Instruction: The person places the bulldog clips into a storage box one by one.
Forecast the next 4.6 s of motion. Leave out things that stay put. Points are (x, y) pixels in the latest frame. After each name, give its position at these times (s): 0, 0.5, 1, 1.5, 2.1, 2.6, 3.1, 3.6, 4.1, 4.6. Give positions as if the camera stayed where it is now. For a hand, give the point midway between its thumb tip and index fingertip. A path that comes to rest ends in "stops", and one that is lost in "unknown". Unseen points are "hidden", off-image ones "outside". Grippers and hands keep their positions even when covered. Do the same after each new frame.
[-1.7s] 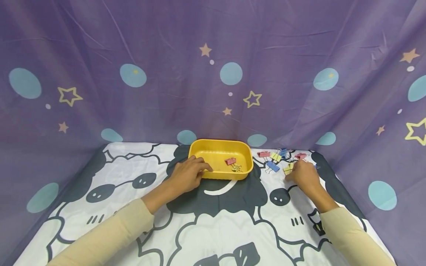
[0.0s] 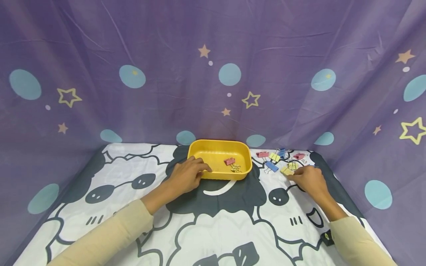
yellow bulldog clip: (286, 171) (285, 170) (282, 168) (279, 166) (273, 161) (262, 158) (254, 154) (245, 150) (242, 149) (238, 149)
right hand: (285, 177) (284, 176) (283, 172) (280, 170) (274, 165) (263, 162) (255, 158) (246, 154) (242, 152) (238, 153)

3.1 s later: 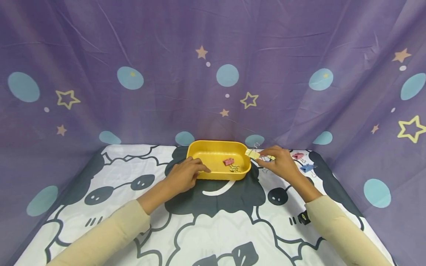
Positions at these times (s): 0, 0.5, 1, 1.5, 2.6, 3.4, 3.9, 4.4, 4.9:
yellow bulldog clip: (252, 154) (244, 150) (240, 149) (236, 149) (230, 152) (234, 157) stops
right hand: (253, 158) (245, 154) (240, 153) (237, 153) (231, 154) (233, 153) (235, 154) (239, 152) (246, 152)

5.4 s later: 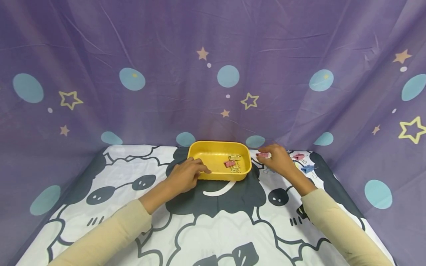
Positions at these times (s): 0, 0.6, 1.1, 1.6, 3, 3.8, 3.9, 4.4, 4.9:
right hand: (254, 154) (263, 157) (266, 162) (268, 166) (270, 173) (269, 172) (269, 171) (270, 166) (270, 162)

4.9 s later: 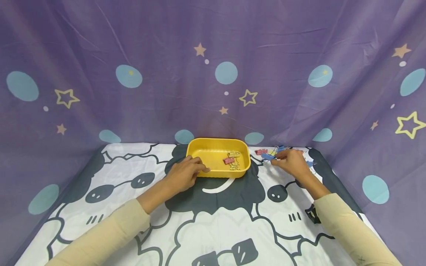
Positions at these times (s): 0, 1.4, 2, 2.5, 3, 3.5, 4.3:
blue bulldog clip: (268, 157) (260, 149) (251, 148) (246, 149) (238, 150) (232, 149) (228, 151)
right hand: (268, 159) (261, 151) (252, 151) (247, 152) (239, 152) (233, 152) (228, 154)

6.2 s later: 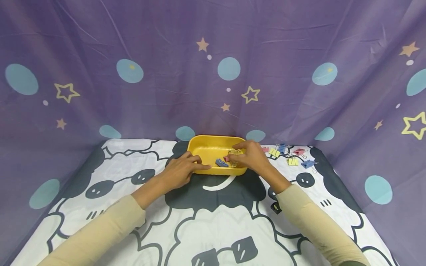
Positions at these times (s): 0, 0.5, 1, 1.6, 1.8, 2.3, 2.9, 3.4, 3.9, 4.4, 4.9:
right hand: (225, 152) (230, 149) (239, 147) (250, 147) (253, 147) (259, 148) (265, 151) (271, 154) (277, 157) (289, 161) (296, 169)

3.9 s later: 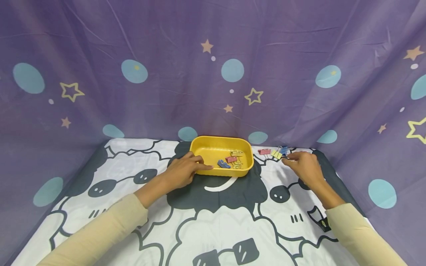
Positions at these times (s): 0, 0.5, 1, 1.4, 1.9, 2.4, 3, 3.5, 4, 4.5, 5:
blue bulldog clip: (310, 165) (310, 165) (310, 165) (310, 165) (311, 163) (312, 163) (311, 161) (311, 160) (312, 156) (312, 153) (308, 149)
right hand: (280, 159) (291, 163) (298, 171) (301, 172) (309, 167) (308, 166) (310, 164) (309, 164) (309, 162) (309, 159) (306, 157)

